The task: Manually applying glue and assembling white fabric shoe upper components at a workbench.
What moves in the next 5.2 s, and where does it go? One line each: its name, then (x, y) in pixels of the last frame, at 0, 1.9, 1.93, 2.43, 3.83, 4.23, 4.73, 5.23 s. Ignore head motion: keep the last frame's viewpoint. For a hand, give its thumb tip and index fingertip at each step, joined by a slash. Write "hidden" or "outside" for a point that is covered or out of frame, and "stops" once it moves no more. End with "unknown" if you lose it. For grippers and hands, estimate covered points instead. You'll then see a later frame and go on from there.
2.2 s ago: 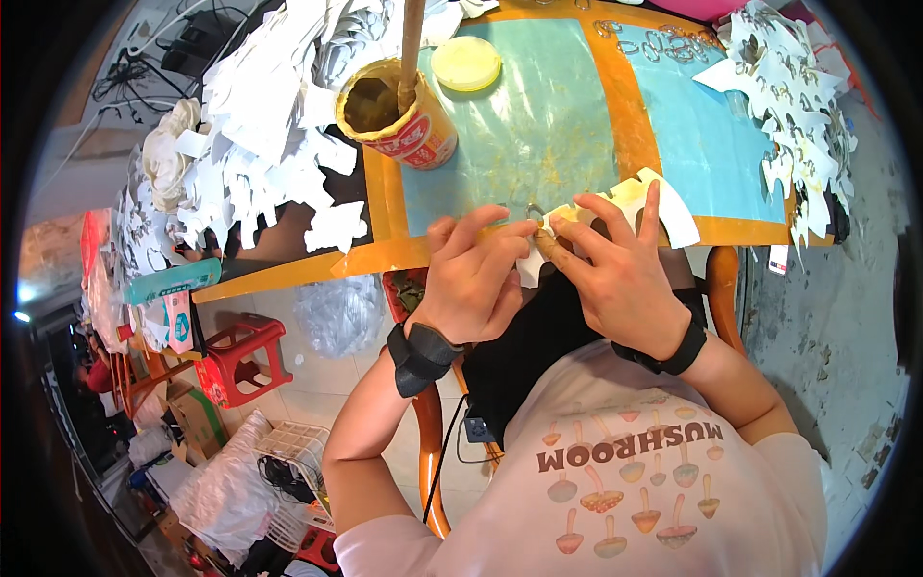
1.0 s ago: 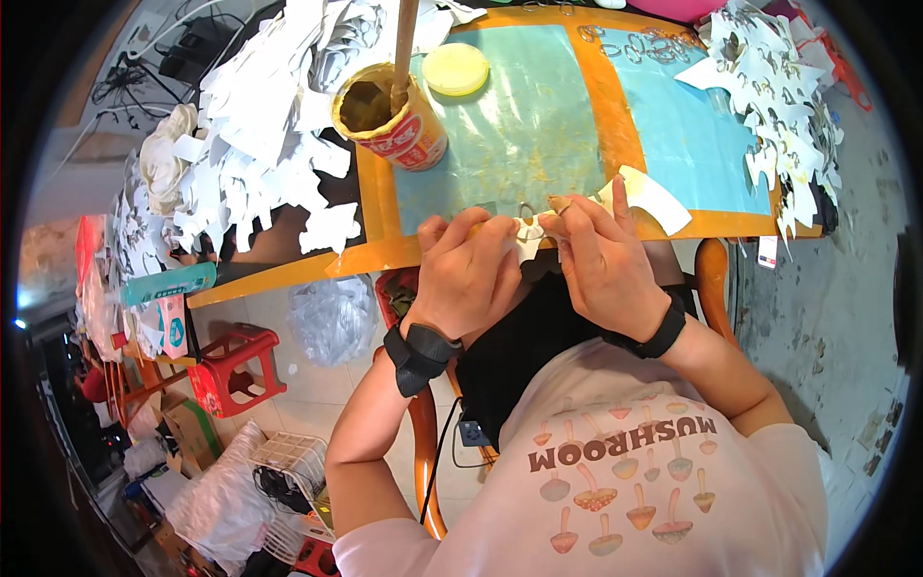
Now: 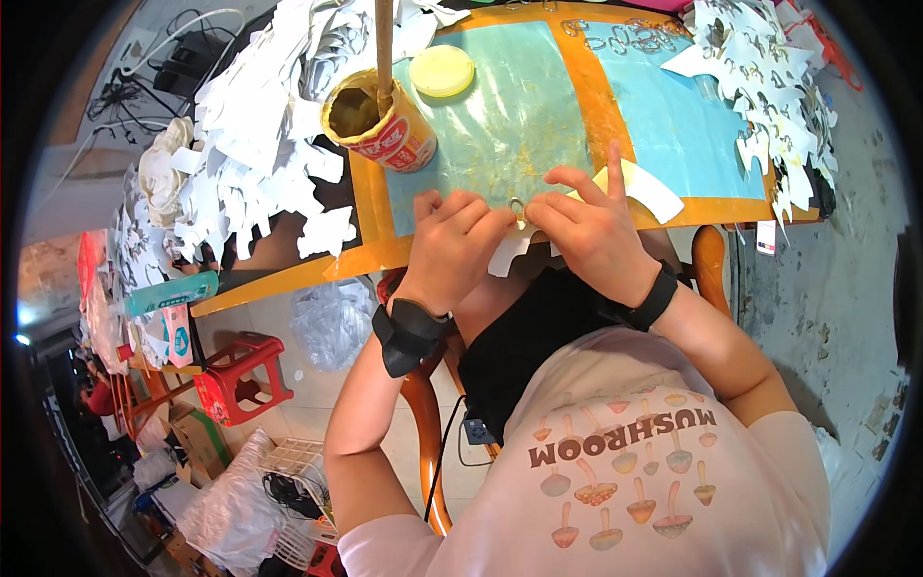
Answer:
white scalloped fabric shoe upper piece: (588, 192) (613, 170) (613, 169) (564, 271) (650, 308) (631, 305) (643, 278) (648, 268)
small metal ring: (516, 209) hidden hidden hidden hidden hidden (670, 260) (676, 247)
left hand: (504, 229)/(508, 220) (494, 248)/(513, 226) (494, 250)/(511, 227) (537, 261)/(527, 252) (627, 288)/(611, 291) (609, 299)/(609, 257) (615, 272)/(600, 236) (593, 264)/(584, 220)
right hand: (545, 222)/(535, 217) (516, 209)/(503, 191) (515, 209)/(504, 192) (571, 250)/(568, 219) (668, 295)/(679, 270) (663, 290)/(655, 278) (728, 220)/(700, 211) (685, 238)/(665, 248)

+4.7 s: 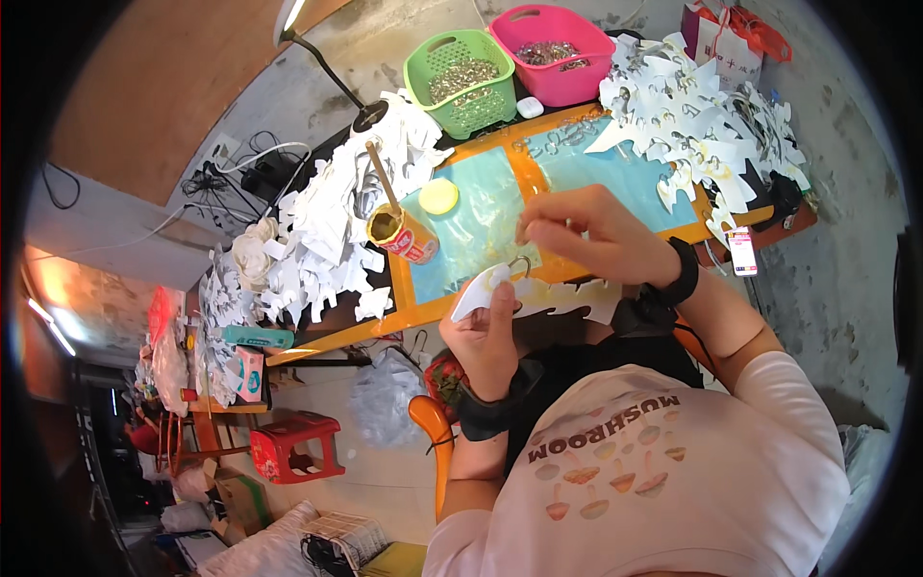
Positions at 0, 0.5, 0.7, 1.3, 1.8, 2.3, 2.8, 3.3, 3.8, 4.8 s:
white scalloped fabric shoe upper piece: (539, 293) (536, 284) (532, 289) (540, 255) (541, 268) (509, 262) (523, 266) (541, 255) (541, 255) (494, 289)
small metal ring: (519, 267) (509, 257) (506, 256) (563, 234) (528, 239) (505, 243) (487, 268) (488, 269) (488, 269) (465, 270)
left hand: (502, 284)/(500, 271) (491, 284)/(490, 264) (489, 284)/(488, 261) (569, 286)/(577, 279) (540, 275)/(534, 262) (498, 264)/(492, 255) (483, 278)/(454, 280) (426, 287)/(410, 287) (505, 295)/(475, 300) (464, 293)/(460, 295)
right hand: (529, 233)/(536, 237) (519, 252)/(524, 264) (528, 277)/(527, 272) (544, 251)/(523, 236) (549, 240)/(535, 232) (544, 231)/(529, 228) (513, 221)/(512, 217) (530, 128)/(527, 125) (537, 151)/(542, 146) (522, 247)/(514, 237)

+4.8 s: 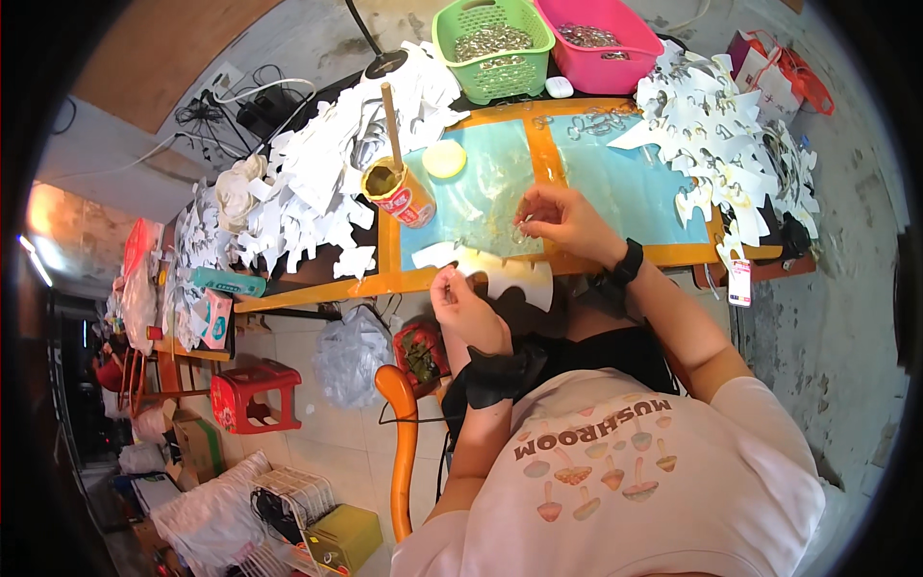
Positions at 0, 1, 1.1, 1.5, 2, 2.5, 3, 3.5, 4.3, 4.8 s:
white scalloped fabric shoe upper piece: (487, 268) (482, 281) (483, 280) (477, 275) (519, 246) (516, 265) (521, 265) (536, 252) (549, 230) (547, 233)
small metal ring: (460, 242) (485, 266) (486, 266) (475, 260) (514, 228) hidden hidden hidden hidden hidden
small metal ring: (522, 228) (507, 285) (507, 284) hidden hidden hidden hidden (521, 250) (524, 262) (523, 261)
left hand: (454, 266)/(449, 267) (487, 286)/(479, 279) (487, 287)/(480, 280) (483, 285)/(480, 279) (521, 262)/(508, 248) (514, 287)/(470, 267) (522, 262)/(496, 226) (522, 267)/(524, 262) (515, 276)/(513, 259) (529, 278)/(529, 259)
right hand: (525, 229)/(519, 217) (517, 286)/(511, 278) (515, 288)/(509, 280) (512, 283)/(515, 275) (552, 245)/(550, 242) (527, 244)/(529, 242) (528, 255)/(529, 246) (543, 260)/(539, 248) (548, 274)/(542, 262) (552, 274)/(543, 263)

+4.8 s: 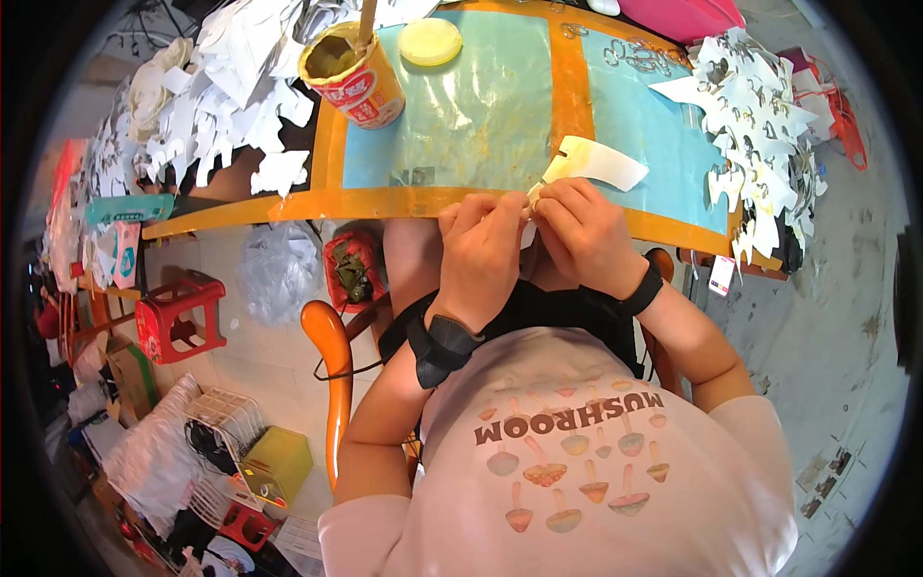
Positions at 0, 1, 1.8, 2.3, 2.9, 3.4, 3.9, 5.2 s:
white scalloped fabric shoe upper piece: (557, 170) (545, 186) (543, 196) (542, 189) (540, 189) stops
left hand: (518, 222)/(527, 200) (518, 235)/(529, 215) (511, 255)/(526, 225) (510, 247)/(529, 211) (516, 251)/(531, 213) (529, 210)/(519, 171) (518, 216)/(515, 191) (523, 216)/(507, 195)
right hand: (548, 222)/(542, 207) (546, 209)/(556, 198) (532, 202)/(546, 192) (540, 212)/(553, 208) (540, 199)/(550, 192) (540, 197)/(552, 193) (538, 198)/(551, 196) (550, 215)/(565, 169)

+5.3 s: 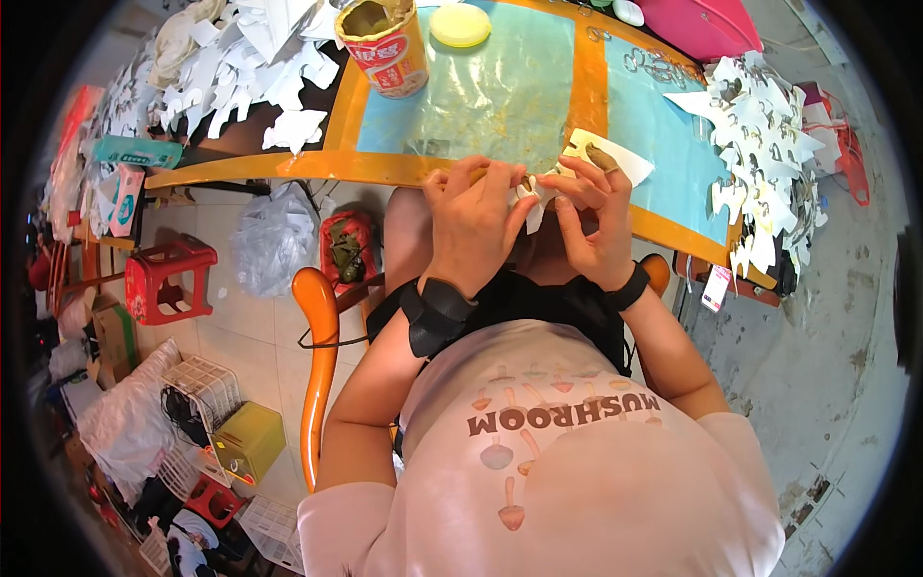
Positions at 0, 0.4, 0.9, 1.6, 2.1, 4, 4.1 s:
left hand: (531, 201)/(519, 177) (530, 200)/(520, 173) (522, 206)/(532, 194) (519, 205)/(533, 182) (505, 206)/(521, 195) (516, 217)/(524, 187) (514, 215)/(524, 185)
right hand: (558, 205)/(584, 158) (544, 193)/(554, 184) (555, 198)/(564, 191) (559, 195)/(570, 160) (563, 200)/(557, 167) (551, 203)/(529, 173) (552, 203)/(531, 172)

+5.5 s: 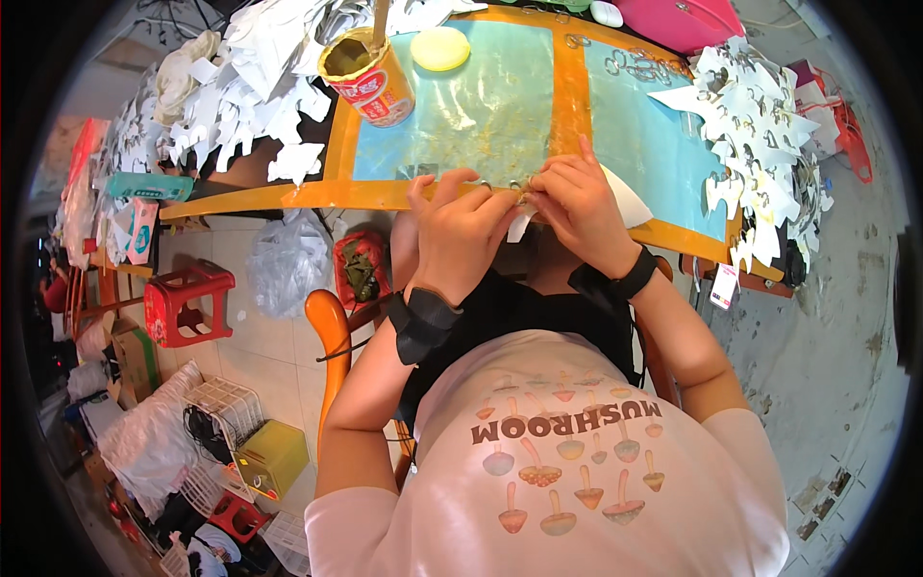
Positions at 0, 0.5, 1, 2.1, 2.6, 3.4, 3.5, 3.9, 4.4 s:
white scalloped fabric shoe upper piece: (529, 206) (535, 198) (537, 199) (533, 245) (547, 264) (546, 286) (542, 282) (524, 258) (531, 280)
small metal ring: hidden hidden (484, 188) (516, 179) (554, 209) (535, 193) (532, 191) (523, 183) hidden
small metal ring: (518, 186) (516, 192) (516, 191) (548, 224) (579, 225) (582, 247) (575, 244) (547, 234) (550, 255)
left hand: (511, 211)/(512, 197) (495, 217)/(509, 213) (485, 243)/(510, 215) (529, 240)/(526, 236) (543, 278)/(542, 269) (535, 282)/(530, 283) (528, 273)/(527, 276) (506, 246)/(517, 254) (511, 253)/(512, 254)
right hand: (534, 200)/(533, 191) (548, 209)/(538, 204) (564, 221)/(547, 216) (564, 231)/(557, 187) (567, 247)/(563, 259) (541, 256)/(547, 250) (540, 243)/(536, 250) (538, 262)/(532, 249) (538, 287)/(541, 287)

